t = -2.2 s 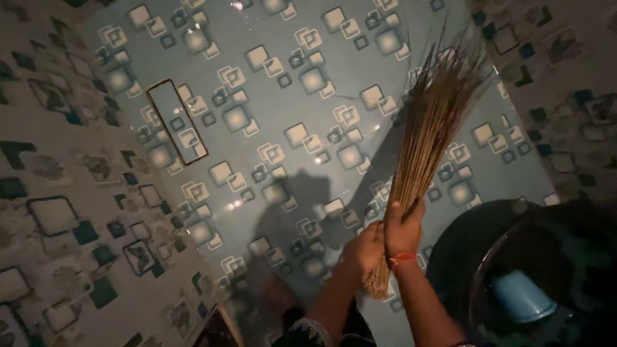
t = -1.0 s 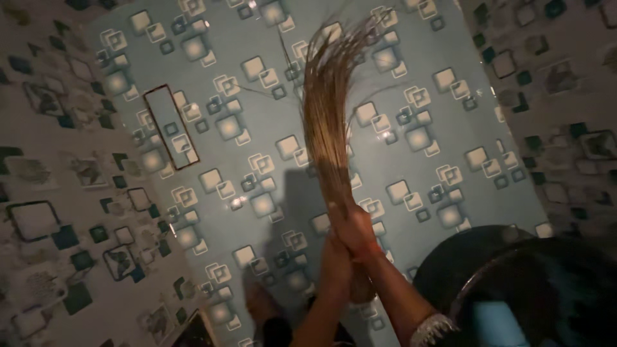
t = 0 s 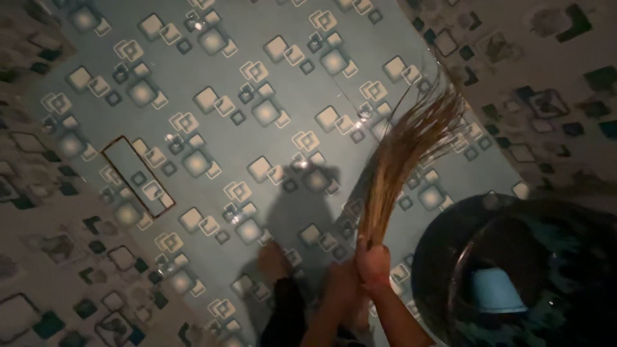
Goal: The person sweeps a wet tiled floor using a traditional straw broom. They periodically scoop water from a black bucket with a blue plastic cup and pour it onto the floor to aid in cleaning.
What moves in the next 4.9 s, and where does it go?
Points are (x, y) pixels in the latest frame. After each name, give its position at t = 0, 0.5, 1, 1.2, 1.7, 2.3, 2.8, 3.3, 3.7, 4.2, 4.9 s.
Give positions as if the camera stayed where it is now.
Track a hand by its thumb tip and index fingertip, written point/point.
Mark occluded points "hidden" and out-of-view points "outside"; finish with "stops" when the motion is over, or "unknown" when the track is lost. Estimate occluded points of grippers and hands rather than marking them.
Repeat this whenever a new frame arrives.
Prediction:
straw broom: (388, 178) (340, 156) (296, 144) (336, 141) (367, 150) (319, 124) (301, 128) (387, 158) (367, 156) (368, 149) (398, 142)
left hand: (370, 282)/(367, 271) (314, 231)/(321, 234) (299, 235)/(304, 235) (322, 232)/(329, 222) (348, 216)/(349, 213) (310, 196)/(311, 193) (299, 206)/(307, 201) (353, 240)/(360, 232) (343, 224)/(349, 223) (361, 221)/(366, 219) (446, 207)/(418, 185)
right hand: (360, 236)/(365, 248) (318, 203)/(322, 212) (294, 201)/(301, 202) (328, 204)/(346, 191) (348, 193)/(352, 188) (304, 180)/(316, 175) (299, 183)/(316, 159) (356, 220)/(380, 206) (349, 206)/(366, 189) (363, 199)/(380, 182) (447, 174)/(463, 162)

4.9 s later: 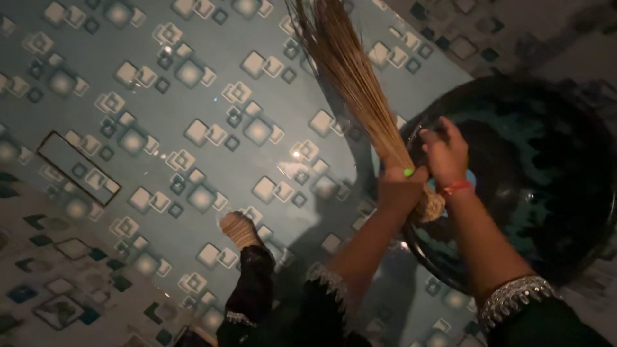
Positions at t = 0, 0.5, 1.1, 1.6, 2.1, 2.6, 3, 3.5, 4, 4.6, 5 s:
straw broom: (368, 101) (367, 106) (378, 107) (384, 103) (379, 100) (342, 97) (348, 110) (375, 110) (345, 107) (329, 110) (324, 113)
blue plastic cup: (467, 181) (467, 181) (449, 184) (467, 213) (434, 188) (421, 193) (402, 199) (405, 125) (368, 108) (391, 149) outside
left hand: (426, 167)/(394, 148) (435, 180)/(386, 157) (445, 170)/(399, 146) (446, 166)/(397, 139) (439, 169)/(402, 146) (389, 149)/(346, 125) (393, 168)/(372, 154) (407, 178)/(386, 163) (385, 164)/(359, 147) (379, 158)/(352, 143) (375, 163)/(350, 146)
right hand: (424, 132)/(439, 118) (451, 155)/(462, 142) (451, 186)/(471, 156) (487, 183)/(506, 203) (440, 181)/(444, 178) (466, 173)/(468, 156) (463, 137)/(467, 138) (469, 74)/(489, 64) (466, 46)/(500, 3) (469, 93)/(493, 86) (441, 89)/(452, 91)

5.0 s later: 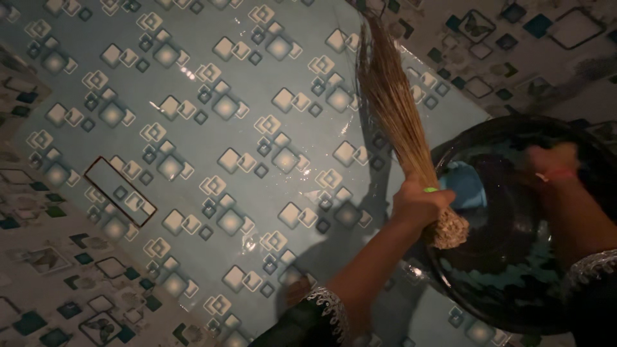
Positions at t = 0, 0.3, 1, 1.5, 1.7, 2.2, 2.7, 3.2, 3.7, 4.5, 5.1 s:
straw broom: (403, 125) (402, 127) (397, 169) (364, 205) (346, 197) (296, 190) (333, 217) (350, 232) (276, 211) (321, 219) (357, 220)
left hand: (453, 193)/(418, 170) (448, 193)/(421, 179) (393, 235)/(394, 217) (333, 260)/(339, 256) (315, 246)/(321, 256) (288, 266)/(285, 246) (300, 296)/(305, 272) (292, 317)/(301, 307) (237, 302)/(249, 301) (277, 302)/(294, 272) (333, 274)/(338, 258)
right hand: (533, 137)/(541, 144) (437, 145)/(432, 161) (389, 198)/(404, 188) (334, 238)/(336, 230) (320, 232)/(324, 224) (292, 231)/(300, 217) (306, 256)/(332, 240) (305, 280)/(326, 274) (243, 268)/(265, 253) (286, 263)/(327, 250) (331, 262)/(337, 247)

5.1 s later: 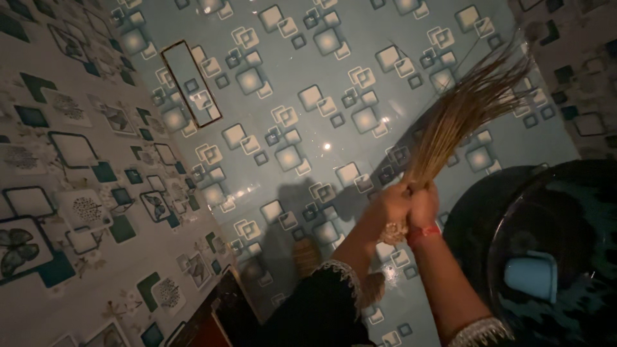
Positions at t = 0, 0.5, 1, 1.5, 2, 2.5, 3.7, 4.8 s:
straw broom: (436, 143) (376, 128) (371, 128) (437, 180) (386, 142) (356, 116) (375, 92) (441, 80)
left hand: (416, 197)/(416, 184) (363, 180)/(364, 174) (366, 204)/(362, 184) (398, 234)/(405, 218) (367, 216)/(366, 193) (352, 178)/(352, 159) (357, 145)/(364, 151) (425, 158)/(421, 137)
right hand: (412, 185)/(414, 174) (359, 173)/(355, 168) (368, 188)/(375, 169) (408, 222)/(416, 212) (366, 187)/(368, 178) (355, 164)/(362, 147) (360, 134)/(363, 131) (426, 148)/(425, 137)

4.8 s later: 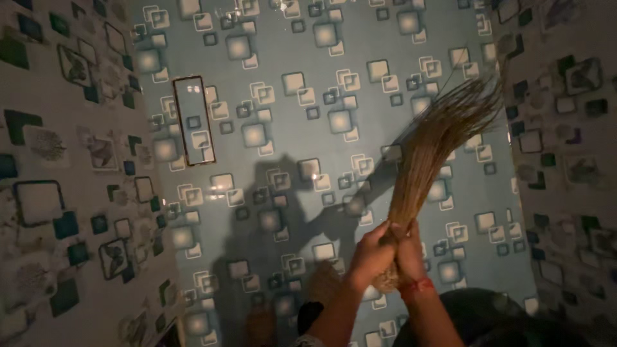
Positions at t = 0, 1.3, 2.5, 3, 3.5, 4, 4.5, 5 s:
straw broom: (421, 169) (360, 108) (325, 72) (361, 90) (395, 105) (333, 77) (310, 60) (412, 65)
left hand: (393, 239)/(395, 217) (352, 185)/(344, 175) (315, 124)/(311, 126) (346, 157)/(341, 148) (373, 156)/(357, 148) (317, 152)/(302, 147) (310, 147)/(306, 134) (370, 120)/(366, 118)
right hand: (396, 229)/(399, 216) (352, 164)/(368, 147) (316, 123)/(314, 120) (351, 150)/(366, 138) (378, 160)/(379, 154) (321, 134)/(321, 130) (309, 116)/(324, 103) (378, 106)/(392, 107)

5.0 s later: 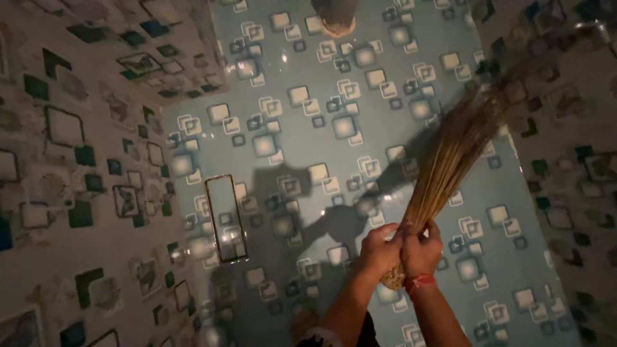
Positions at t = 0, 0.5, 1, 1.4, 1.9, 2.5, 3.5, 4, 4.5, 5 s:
straw broom: (440, 173) (403, 149) (337, 160) (377, 144) (420, 136) (350, 131) (317, 119) (293, 121) (269, 143) (332, 177)
left hand: (404, 230)/(398, 223) (368, 203)/(366, 202) (326, 233)/(330, 228) (358, 229)/(361, 224) (394, 197)/(398, 207) (333, 201)/(343, 203) (330, 215)/(337, 203) (315, 180)/(323, 179) (322, 212)/(323, 207) (363, 260)/(353, 247)
right hand: (411, 220)/(424, 214) (374, 191)/(380, 191) (332, 210)/(340, 191) (370, 198)/(386, 179) (404, 182)/(407, 182) (339, 188)/(344, 177) (334, 188)/(345, 166) (310, 153)/(308, 175) (299, 199)/(298, 185) (348, 246)/(349, 215)

